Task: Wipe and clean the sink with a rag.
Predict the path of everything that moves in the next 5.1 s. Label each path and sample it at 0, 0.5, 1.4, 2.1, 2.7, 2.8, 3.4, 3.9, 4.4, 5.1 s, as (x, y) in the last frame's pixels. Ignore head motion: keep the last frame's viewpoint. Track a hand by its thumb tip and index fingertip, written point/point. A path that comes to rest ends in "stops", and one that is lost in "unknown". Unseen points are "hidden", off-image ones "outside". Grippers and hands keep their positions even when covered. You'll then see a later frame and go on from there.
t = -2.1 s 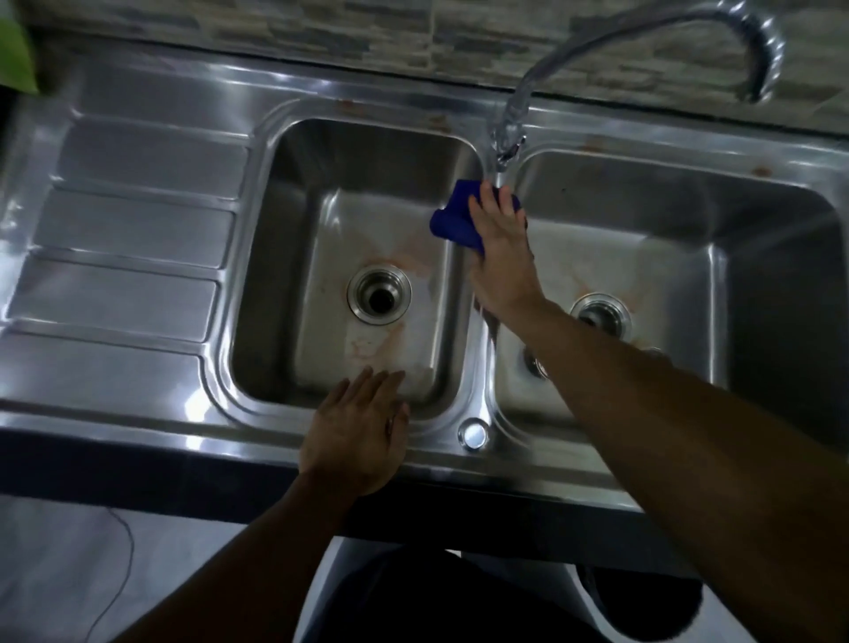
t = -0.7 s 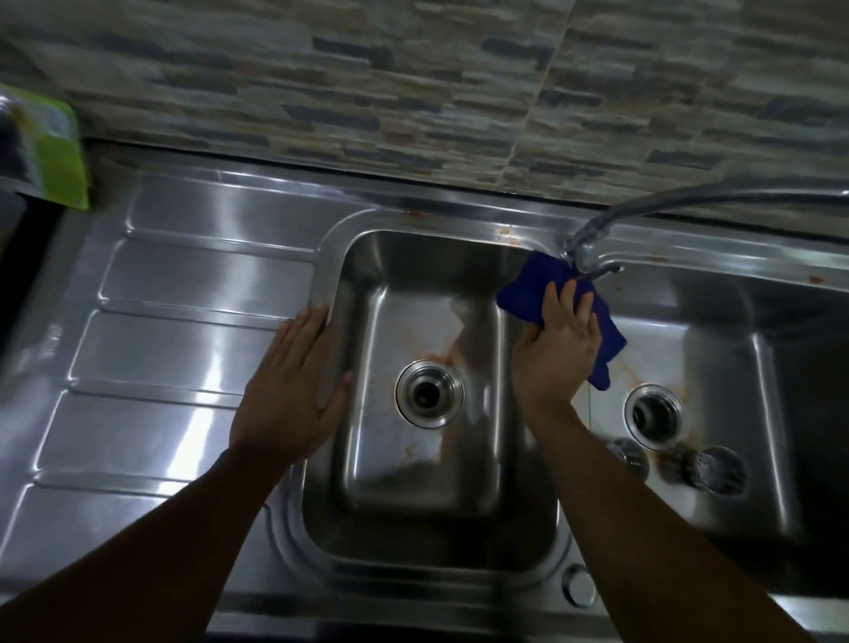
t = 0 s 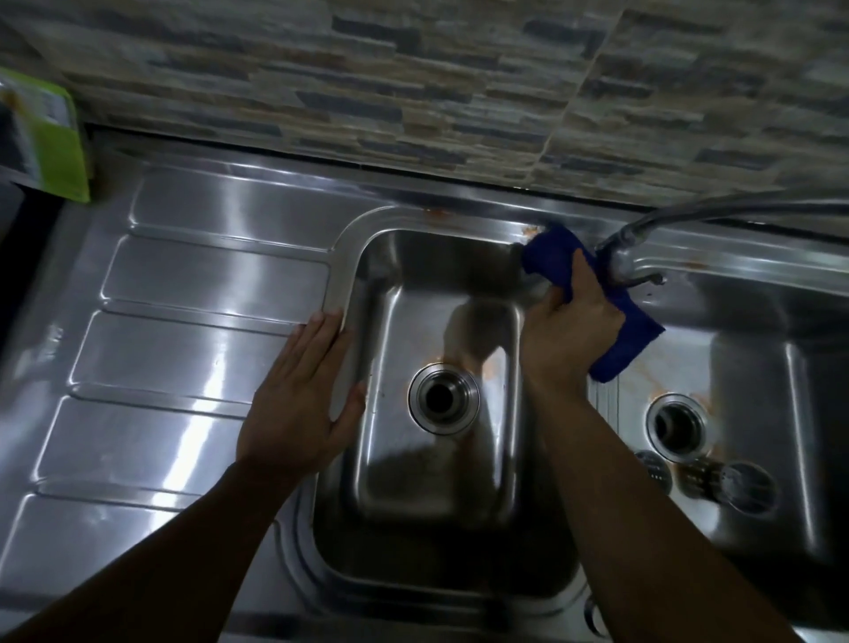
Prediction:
blue rag: (588, 294) (502, 243) (413, 220) (380, 596) (522, 618) (528, 609) (509, 428) (470, 343) (483, 322) (408, 441)
left hand: (364, 380)/(343, 325) (363, 377)/(344, 324) (325, 374)/(314, 324) (249, 488)/(237, 427) (274, 491)/(254, 431) (280, 491)/(261, 431) (333, 364)/(327, 317) (334, 350)/(334, 304) (330, 348)/(333, 302) (329, 354)/(333, 301)
right hand: (561, 289)/(579, 254) (471, 264)/(473, 217) (396, 244)/(379, 209) (426, 626)/(383, 609) (537, 635)/(512, 614) (543, 630)/(521, 607) (522, 412)/(510, 392) (450, 365)/(465, 323) (457, 352)/(478, 312) (434, 523)/(412, 456)

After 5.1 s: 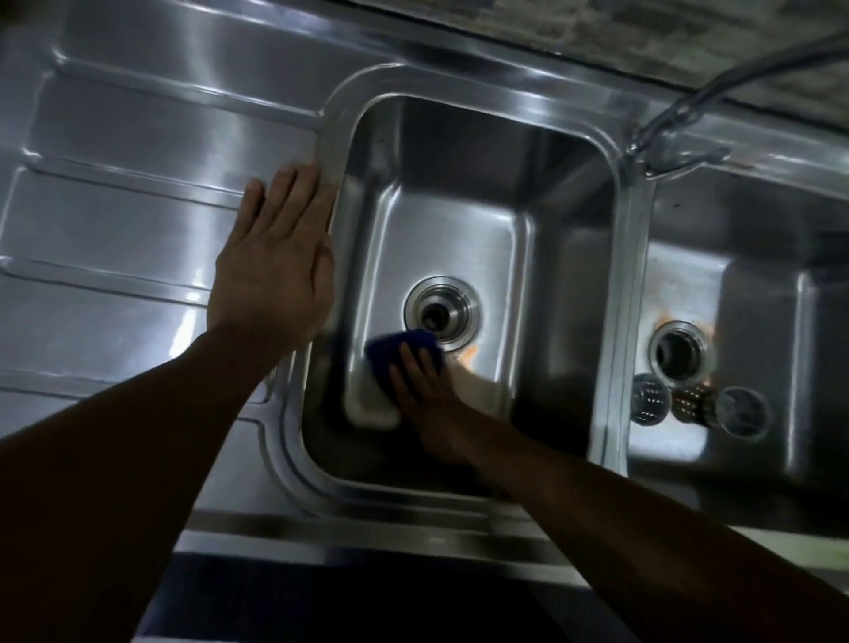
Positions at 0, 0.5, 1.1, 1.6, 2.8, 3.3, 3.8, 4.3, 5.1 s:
blue rag: (402, 358) (500, 306) (382, 296) (510, 302) (580, 457) (848, 272) (841, 161) (759, 170) outside
left hand: (319, 236)/(324, 173) (321, 235)/(324, 177) (321, 237)/(324, 175) (317, 236)/(327, 174) (454, 314)/(433, 264) (710, 309)/(691, 249) (675, 287)/(682, 236) (672, 291)/(680, 234) (848, 499)/(794, 459)
right hand: (427, 439)/(406, 373) (482, 357)/(486, 301) (394, 345)/(373, 324) (501, 334)/(497, 300) (599, 462)/(553, 422) outside (812, 254)/(825, 173) (741, 215)/(749, 147) outside

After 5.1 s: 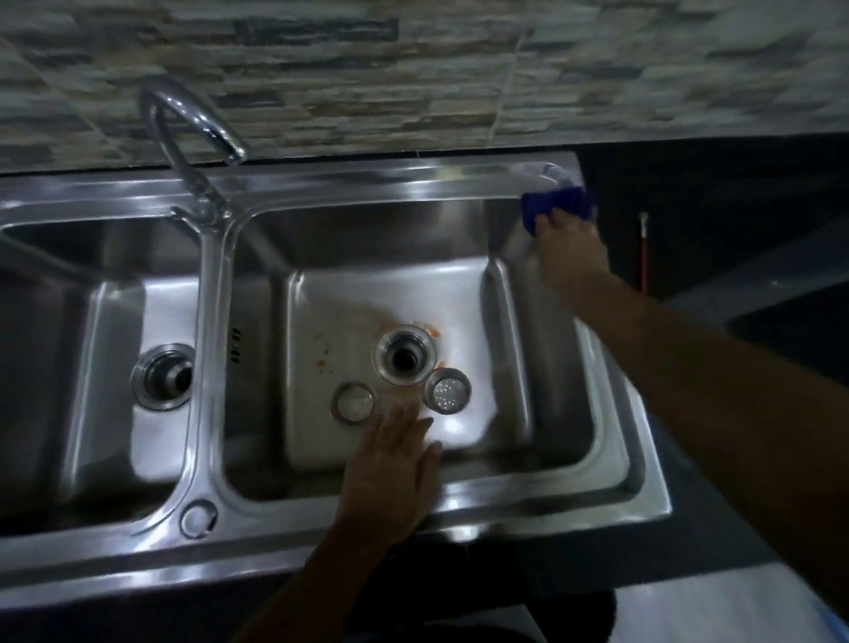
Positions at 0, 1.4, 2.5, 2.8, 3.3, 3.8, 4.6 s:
blue rag: (554, 208) (448, 434) (314, 295) (309, 304) (454, 276) (396, 275) (503, 378)
left hand: (433, 445)/(427, 422) (231, 443)/(249, 391) (248, 329)/(243, 295) (247, 331)/(243, 293) (247, 333)/(243, 294) (249, 336)/(243, 298) (441, 422)/(443, 355)
right hand: (554, 254)/(550, 230) (443, 473)/(443, 413) (313, 323)/(311, 291) (303, 359)/(298, 305) (426, 303)/(445, 278) (401, 328)/(389, 281) (489, 412)/(488, 378)

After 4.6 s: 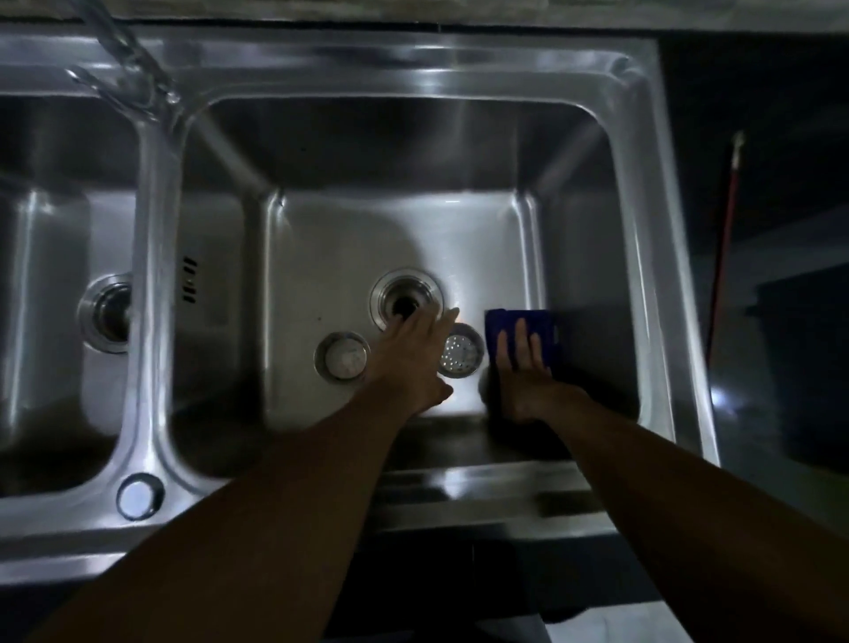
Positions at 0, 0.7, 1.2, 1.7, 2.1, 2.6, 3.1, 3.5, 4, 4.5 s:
blue rag: (520, 338) (519, 338) (518, 337) (520, 336) (517, 338) (517, 338) (520, 337) (509, 321) (349, 329) (326, 371)
metal sink strainer basket: (459, 351) (470, 213) (464, 225) stops
metal sink strainer basket: (342, 357) (342, 357) (342, 357) (342, 357) (353, 352) (340, 240) (346, 221) stops
left hand: (444, 385)/(452, 307) (480, 246)/(455, 182) (481, 253)/(443, 189) (381, 383)/(327, 305) (370, 379)/(344, 328) (360, 263)/(319, 210) (371, 241)/(324, 187) (301, 259)/(280, 206) (181, 263)/(182, 211) (178, 264)/(185, 216)
right hand: (500, 376)/(502, 336) (501, 403)/(502, 332) (498, 400)/(503, 330) (497, 402)/(500, 334) (506, 395)/(500, 336) (491, 387)/(498, 336) (494, 383)/(503, 331) (486, 374)/(490, 314) (340, 379)/(334, 342) (342, 408)/(311, 400)

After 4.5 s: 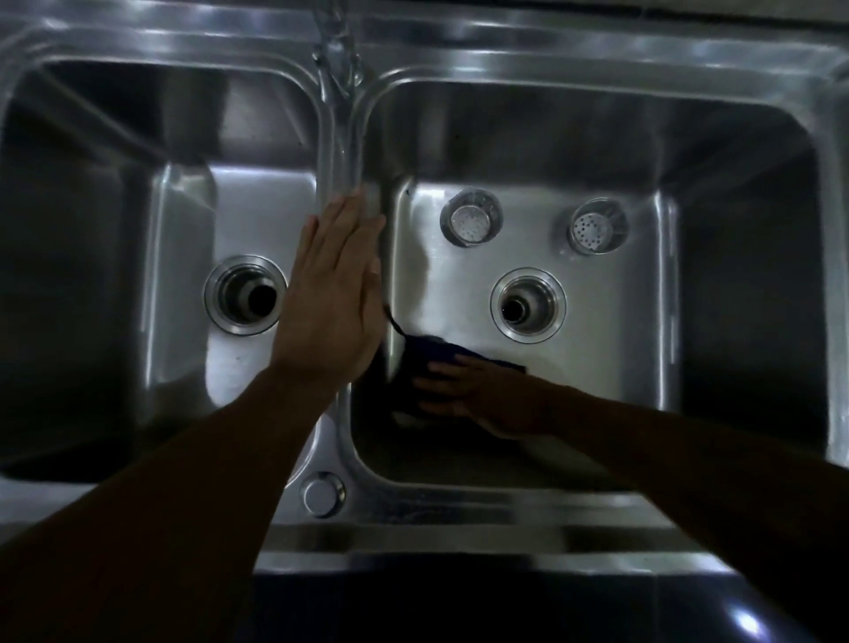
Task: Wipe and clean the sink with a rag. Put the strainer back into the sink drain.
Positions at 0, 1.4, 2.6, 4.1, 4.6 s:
blue rag: (444, 369) (559, 385) (842, 451) outside outside
left hand: (364, 259)/(371, 208) (374, 275)/(375, 218) outside outside (583, 309)/(546, 267)
right hand: (462, 408)/(428, 397) (605, 429)/(564, 395) outside outside (710, 372)/(715, 299)

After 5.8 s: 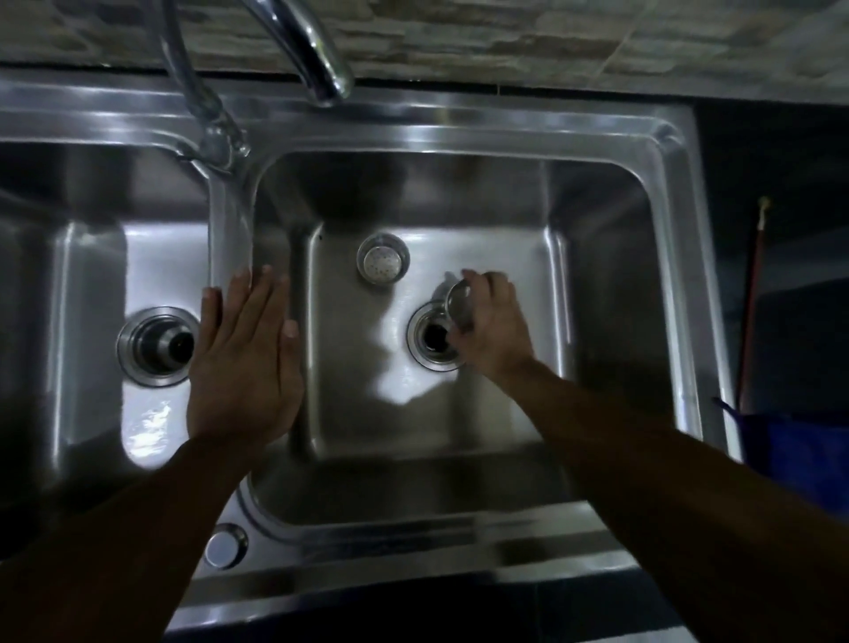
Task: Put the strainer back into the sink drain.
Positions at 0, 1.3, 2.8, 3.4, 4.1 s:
metal sink strainer basket: (463, 304) (430, 334) stops
metal sink strainer basket: (382, 259) (382, 259) (81, 334) (139, 349) (92, 371)
left hand: (283, 323)/(275, 278) (283, 320)/(275, 281) outside outside outside
right hand: (448, 334)/(465, 274) (416, 331)/(431, 294) (31, 396)/(84, 289) (122, 381)/(143, 320) (115, 385)/(115, 343)

